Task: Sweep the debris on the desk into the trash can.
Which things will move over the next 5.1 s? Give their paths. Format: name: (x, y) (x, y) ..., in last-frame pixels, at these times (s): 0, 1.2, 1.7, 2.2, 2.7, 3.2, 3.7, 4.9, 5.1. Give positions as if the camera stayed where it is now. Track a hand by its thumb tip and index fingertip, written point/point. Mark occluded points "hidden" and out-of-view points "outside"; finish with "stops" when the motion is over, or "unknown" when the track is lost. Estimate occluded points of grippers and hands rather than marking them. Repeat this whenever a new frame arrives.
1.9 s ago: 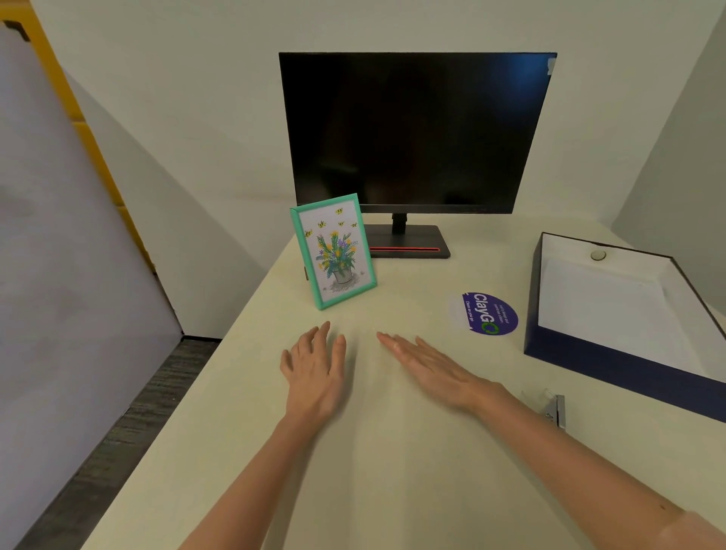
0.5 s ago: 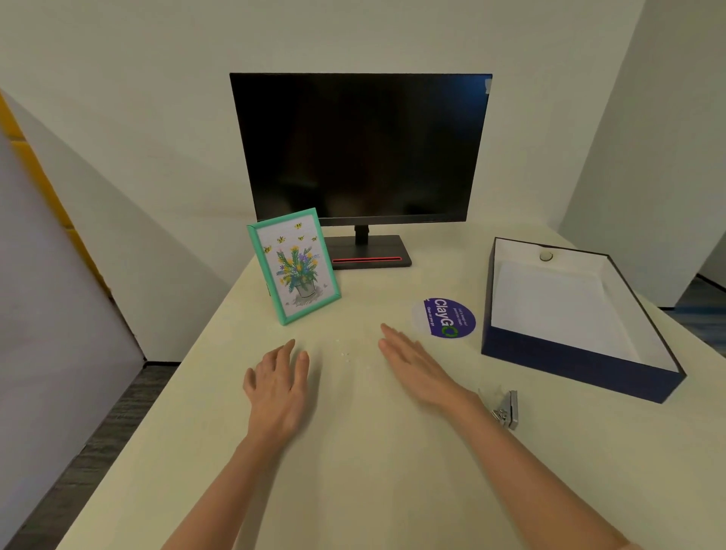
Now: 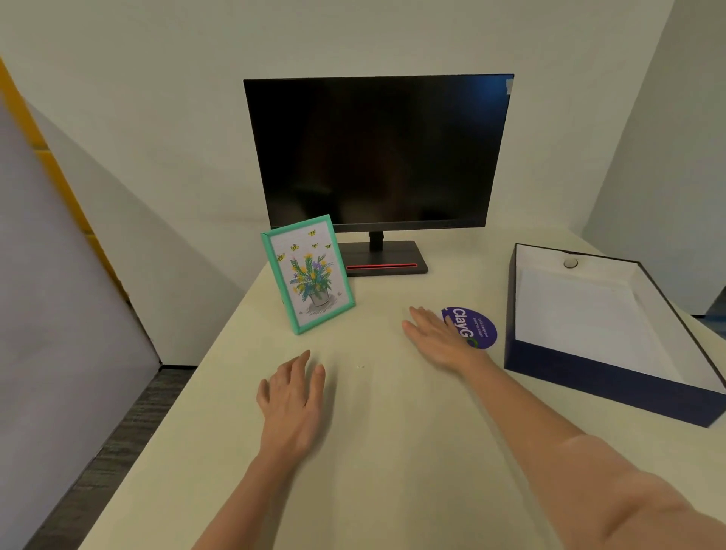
left hand: (314, 366)/(310, 350) (372, 398)/(373, 366) (333, 410)/(319, 375) (332, 410)/(319, 374) (331, 409)/(322, 374) (329, 406)/(324, 379) (351, 384)/(349, 373) (365, 374)/(361, 380) (368, 366)/(369, 374)
right hand: (406, 323)/(412, 307) (381, 402)/(372, 366) (383, 417)/(390, 376) (392, 395)/(396, 362) (371, 392)/(371, 373) (371, 379)/(374, 374) (376, 374)/(379, 376) (409, 351)/(406, 354) (422, 346)/(418, 344)

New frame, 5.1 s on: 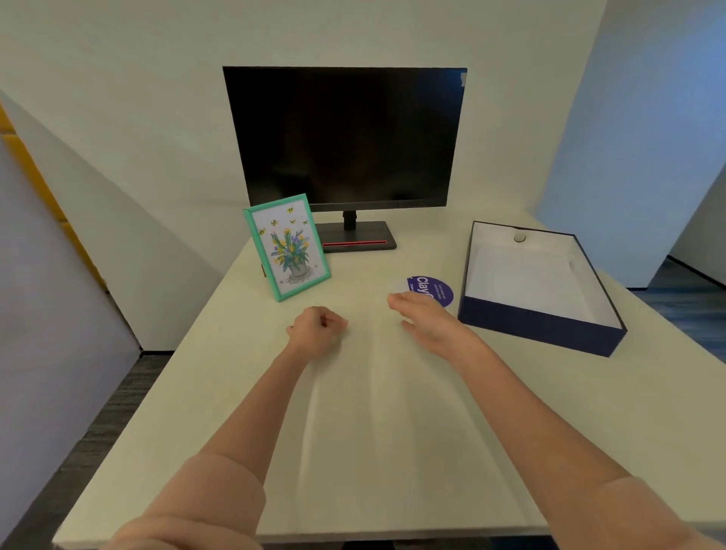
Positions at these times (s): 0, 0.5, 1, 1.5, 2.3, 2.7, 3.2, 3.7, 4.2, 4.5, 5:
left hand: (342, 322)/(343, 328) (610, 296)/(596, 296) outside outside outside outside outside outside outside outside (375, 326)/(374, 331)
right hand: (387, 299)/(385, 301) (657, 300)/(635, 300) outside outside outside outside outside outside outside outside (455, 332)/(444, 331)

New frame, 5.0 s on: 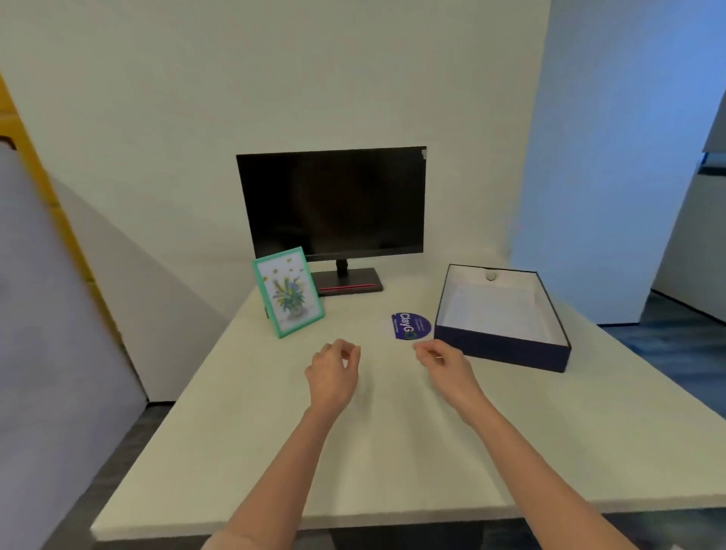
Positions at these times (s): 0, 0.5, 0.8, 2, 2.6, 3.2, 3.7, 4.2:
left hand: (354, 348)/(355, 354) (288, 370)/(294, 370) (289, 370)/(295, 370) (288, 367)/(294, 372) (305, 370)/(307, 372) (311, 350)/(316, 353) (335, 361)/(330, 355) (333, 359)/(329, 360)
right hand: (417, 349)/(410, 349) (350, 375)/(360, 355) (327, 375)/(342, 356) (329, 365)/(331, 358) (338, 350)/(340, 352) (345, 348)/(346, 348) (350, 346)/(352, 346) (351, 342)/(353, 342)

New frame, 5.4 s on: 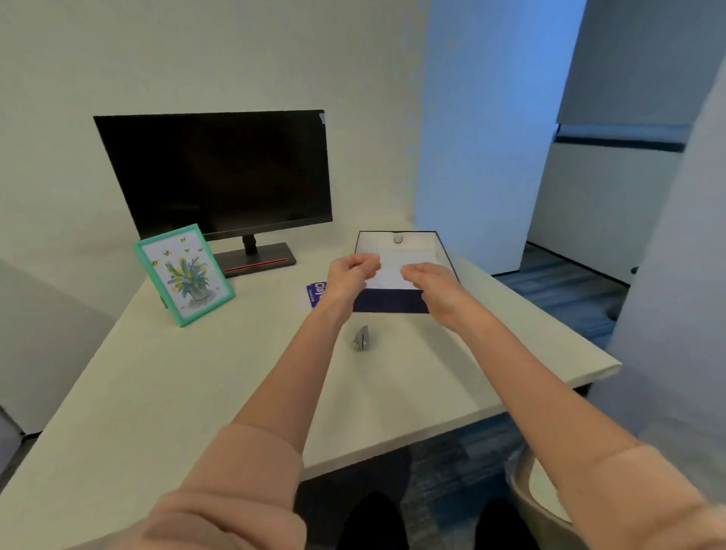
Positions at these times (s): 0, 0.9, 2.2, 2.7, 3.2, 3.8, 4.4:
white trash can swing lid: (547, 490) (547, 490) (560, 473) (565, 470) (557, 495) (557, 495) hidden
left hand: (378, 259)/(380, 261) (622, 437)/(626, 436) (556, 472)/(557, 475) (568, 448)/(570, 451) (693, 398)/(704, 415) (401, 290)/(408, 305) (233, 349)/(233, 350)
right hand: (401, 269)/(399, 269) (663, 419)/(659, 421) (573, 486)/(571, 488) (589, 467)/(584, 463) (705, 394)/(688, 391) (449, 286)/(439, 287) (299, 357)/(311, 335)

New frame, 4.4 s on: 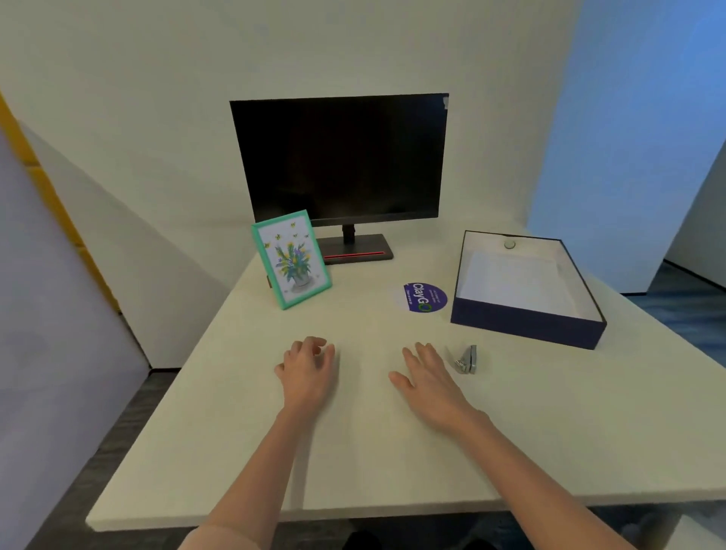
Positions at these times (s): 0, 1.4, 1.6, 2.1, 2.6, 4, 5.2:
left hand: (328, 346)/(327, 346) (336, 334)/(337, 335) (345, 338)/(338, 336) (339, 338)/(337, 337) (289, 321)/(287, 323) outside outside
right hand: (394, 369)/(407, 344) (369, 343)/(368, 342) (359, 344)/(364, 342) (364, 343)/(368, 347) (375, 327)/(376, 336) outside outside

